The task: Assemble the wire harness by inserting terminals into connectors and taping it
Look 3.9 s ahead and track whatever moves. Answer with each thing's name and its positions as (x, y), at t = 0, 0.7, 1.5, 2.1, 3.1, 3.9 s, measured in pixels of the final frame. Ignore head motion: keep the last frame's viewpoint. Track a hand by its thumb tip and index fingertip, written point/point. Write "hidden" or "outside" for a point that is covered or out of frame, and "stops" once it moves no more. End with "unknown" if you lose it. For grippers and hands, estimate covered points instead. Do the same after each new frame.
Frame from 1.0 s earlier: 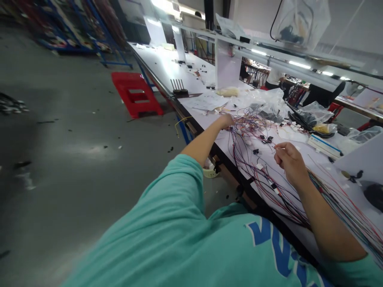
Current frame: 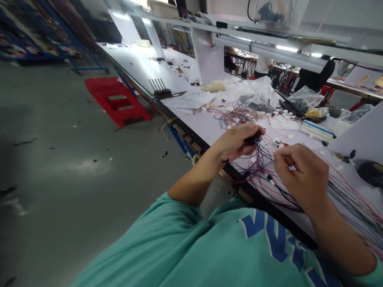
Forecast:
thin orange-red wire: (335, 174) (274, 171) (274, 171) (278, 172) (280, 162) (281, 162)
dark wire harness with black connector: (263, 174) (266, 182) (269, 184) (271, 185) (275, 186) (271, 187)
left hand: (258, 126)/(261, 133) (273, 137)/(276, 143) (284, 145)/(286, 150) (287, 145)/(289, 151) (287, 145)/(286, 152) (276, 141)/(287, 154)
right hand: (277, 153)/(275, 162) (284, 158)/(278, 166) (283, 158)/(276, 169) (287, 162)/(282, 172) (286, 164)/(282, 169) (286, 162)/(281, 166)

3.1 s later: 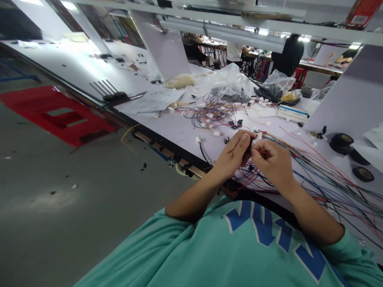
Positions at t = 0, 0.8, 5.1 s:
dark wire harness with black connector: (247, 177) (248, 179) (237, 171)
left hand: (252, 132)/(256, 140) (248, 130)/(259, 142) (190, 108)/(199, 110)
right hand: (257, 153)/(254, 158) (257, 150)/(254, 155) (270, 184)/(263, 186)

